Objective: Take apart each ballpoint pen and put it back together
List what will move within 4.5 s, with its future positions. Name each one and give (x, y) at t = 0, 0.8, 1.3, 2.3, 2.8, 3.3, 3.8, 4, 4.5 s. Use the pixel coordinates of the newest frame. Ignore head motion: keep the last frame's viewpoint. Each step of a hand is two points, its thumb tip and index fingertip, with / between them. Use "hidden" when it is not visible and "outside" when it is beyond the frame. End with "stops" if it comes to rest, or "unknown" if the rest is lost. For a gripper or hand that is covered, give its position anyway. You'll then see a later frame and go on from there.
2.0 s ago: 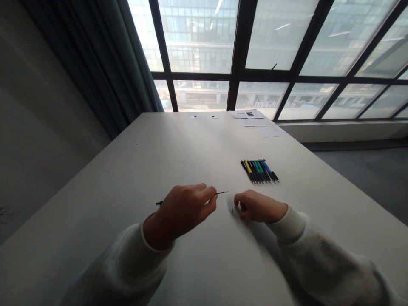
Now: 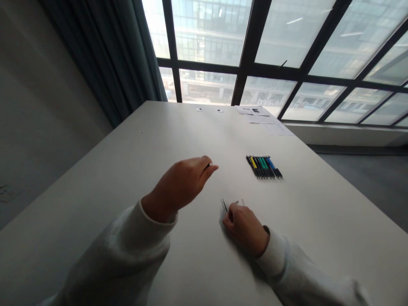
white and black pen barrel: (207, 167) (212, 164) (215, 168) (215, 213) (214, 214) (214, 213) (214, 213) (214, 213) (215, 208)
left hand: (217, 167)/(212, 171) (221, 169)/(221, 161) (223, 171)/(225, 166) (221, 197)/(217, 194) (222, 199)/(218, 197) (208, 191)/(202, 198) (202, 223)/(188, 230) (203, 221)/(187, 229) (217, 213)/(215, 214)
right hand: (228, 215)/(229, 219) (231, 218)/(231, 221) (231, 217)/(231, 221) (260, 187)/(262, 197) (259, 187)/(262, 199) (265, 188)/(271, 202) (242, 231)/(251, 245) (242, 230)/(249, 243) (237, 221)/(235, 225)

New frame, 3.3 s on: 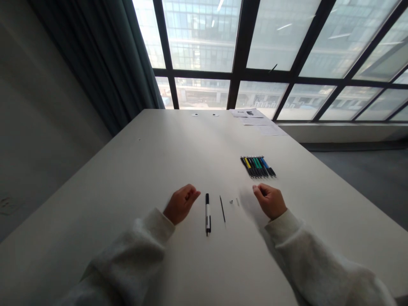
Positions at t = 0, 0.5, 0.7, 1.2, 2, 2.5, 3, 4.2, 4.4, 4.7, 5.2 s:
white and black pen barrel: (208, 213) (208, 213) (208, 213) (209, 208) (205, 176) (212, 185) (211, 188) (220, 194) (221, 193) (221, 189) (216, 183)
thin ink refill: (222, 209) (222, 209) (222, 209) (223, 208) (250, 146) (259, 150) (246, 155) (233, 177) (233, 175) (232, 176) (226, 169)
left hand: (200, 192)/(195, 199) (196, 222)/(182, 229) (196, 220)/(181, 228) (210, 212)/(208, 213) (208, 176)/(210, 172) (219, 181)/(224, 185) (219, 182)/(223, 187) (226, 186)/(232, 195) (227, 185)/(233, 193) (228, 185)/(231, 193) (221, 179)/(225, 185)
right hand: (254, 187)/(260, 199) (233, 228)/(242, 241) (233, 228)/(241, 240) (229, 219)/(227, 223) (235, 162)/(242, 169) (235, 165)/(236, 164) (231, 170)/(232, 172) (236, 170)/(239, 178) (236, 168)/(241, 177) (233, 171)/(235, 176) (236, 164)/(231, 168)

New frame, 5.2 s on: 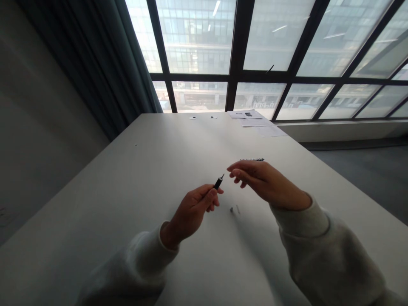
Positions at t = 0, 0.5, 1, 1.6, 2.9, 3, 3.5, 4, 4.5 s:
thin ink refill: (222, 176) (214, 169) (213, 173) (221, 181) hidden hidden hidden hidden hidden
small pen spring: (238, 209) (238, 209) (237, 198) (235, 174) (222, 179) (222, 179) (218, 178) (218, 177) (221, 179)
silver pen tip cone: (231, 209) (231, 209) (231, 209) (231, 209) (231, 209) (231, 209) (231, 209) (229, 196) (225, 173)
left hand: (217, 190)/(222, 195) (208, 184)/(214, 183) (206, 189)/(213, 188) (212, 193)/(219, 193) (214, 192)/(219, 194) (214, 192)/(219, 193) (210, 191)/(217, 191) stops
right hand: (232, 173)/(227, 176) (240, 208)/(243, 210) (239, 207)/(242, 209) (241, 167)/(243, 171) (228, 180)/(226, 180) (227, 180)/(224, 181) (225, 206)/(221, 192) (228, 208)/(226, 211) (231, 178)/(230, 170)

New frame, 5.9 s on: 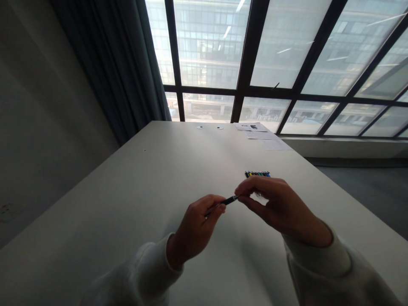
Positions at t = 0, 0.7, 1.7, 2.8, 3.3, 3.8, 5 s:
white and black pen barrel: (215, 208) (210, 206) (202, 203) (202, 208) (201, 202) (187, 193) (170, 185)
silver pen tip cone: (236, 197) (232, 198) (197, 167) (205, 171) (204, 169) (195, 209) hidden
left hand: (225, 205)/(227, 206) (219, 203)/(225, 201) (202, 186)/(205, 188) (210, 192)/(207, 194) (209, 190)/(206, 191) (187, 198)/(196, 198) (171, 191)/(179, 190)
right hand: (242, 199)/(238, 196) (232, 203)/(239, 206) (206, 250)/(201, 231) (208, 249)/(204, 250) (202, 249)/(197, 241) (196, 229)/(201, 229) (172, 202)/(166, 202)

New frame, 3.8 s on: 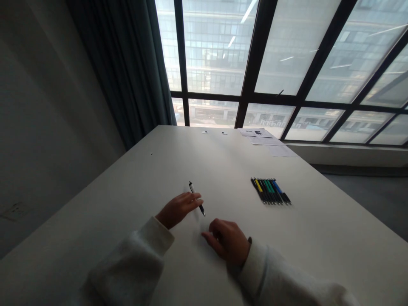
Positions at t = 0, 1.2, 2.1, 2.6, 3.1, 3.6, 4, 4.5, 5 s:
white and black pen barrel: (196, 198) (178, 189) (180, 189) (206, 187) (250, 187) (254, 185) (259, 184) (262, 182) hidden
left hand: (196, 203)/(204, 203) (179, 195)/(187, 194) (179, 195)/(186, 195) (183, 193)/(187, 181) (186, 196)/(188, 192) (187, 195)/(189, 192) (227, 196)/(230, 193) (261, 187)/(263, 180) (273, 195)/(273, 180)
right hand: (205, 235)/(210, 236) (180, 207)/(174, 207) (179, 205)/(175, 206) (210, 200)/(209, 203) (252, 197)/(251, 201) (258, 198)/(256, 199) (290, 190)/(291, 189) (278, 186)/(279, 177) (274, 186)/(276, 177)

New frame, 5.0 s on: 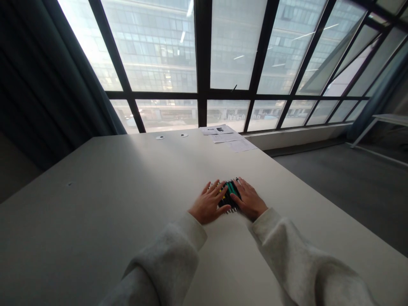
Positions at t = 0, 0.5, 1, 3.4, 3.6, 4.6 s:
bunch of colored ballpoint pens: (229, 196) (222, 198) (193, 210) (132, 232) stops
left hand: (229, 208)/(229, 188) (228, 213)/(230, 192) (194, 230)/(200, 203) outside outside outside/(146, 296)
right hand: (232, 194)/(234, 181) (227, 196)/(227, 182) (196, 210)/(199, 191) outside outside/(169, 299) outside/(176, 268)

